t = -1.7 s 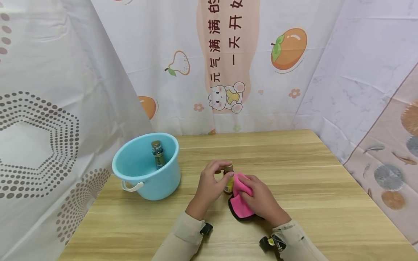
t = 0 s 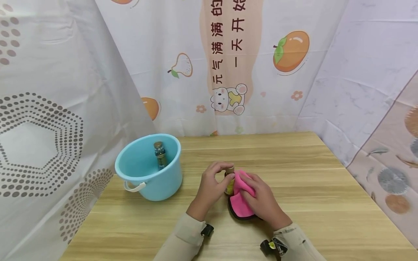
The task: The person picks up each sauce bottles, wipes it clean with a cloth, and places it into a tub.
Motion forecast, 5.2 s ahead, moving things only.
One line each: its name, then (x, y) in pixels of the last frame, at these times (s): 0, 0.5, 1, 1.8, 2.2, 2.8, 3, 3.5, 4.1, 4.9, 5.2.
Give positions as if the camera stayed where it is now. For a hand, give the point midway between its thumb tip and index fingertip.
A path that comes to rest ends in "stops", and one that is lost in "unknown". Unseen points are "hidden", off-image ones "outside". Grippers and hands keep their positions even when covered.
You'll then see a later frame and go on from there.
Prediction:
sauce bottle with yellow label: (230, 182) (229, 182) (229, 182) (229, 182) (228, 182) (222, 172) (213, 165) (193, 146) (169, 130) (165, 137) (167, 140)
left hand: (233, 172) (232, 171) (231, 171) (232, 172) (231, 172) (221, 156) (212, 148) (191, 126) (162, 107) (159, 115) (162, 118)

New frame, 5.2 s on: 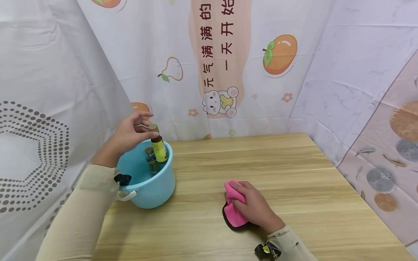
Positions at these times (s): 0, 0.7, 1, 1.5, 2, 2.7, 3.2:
sauce bottle with yellow label: (158, 145) (158, 157) (161, 160) (161, 164) (160, 166) (160, 166) (163, 164)
pink cloth with black edge: (234, 206) (234, 206) (234, 206) (234, 206) (234, 206) (233, 206) (246, 199)
left hand: (152, 123) (155, 141) (156, 148) (156, 152) (156, 156) (156, 156) (157, 153)
right hand: (229, 193) (229, 193) (229, 193) (229, 193) (229, 193) (228, 193) (243, 186)

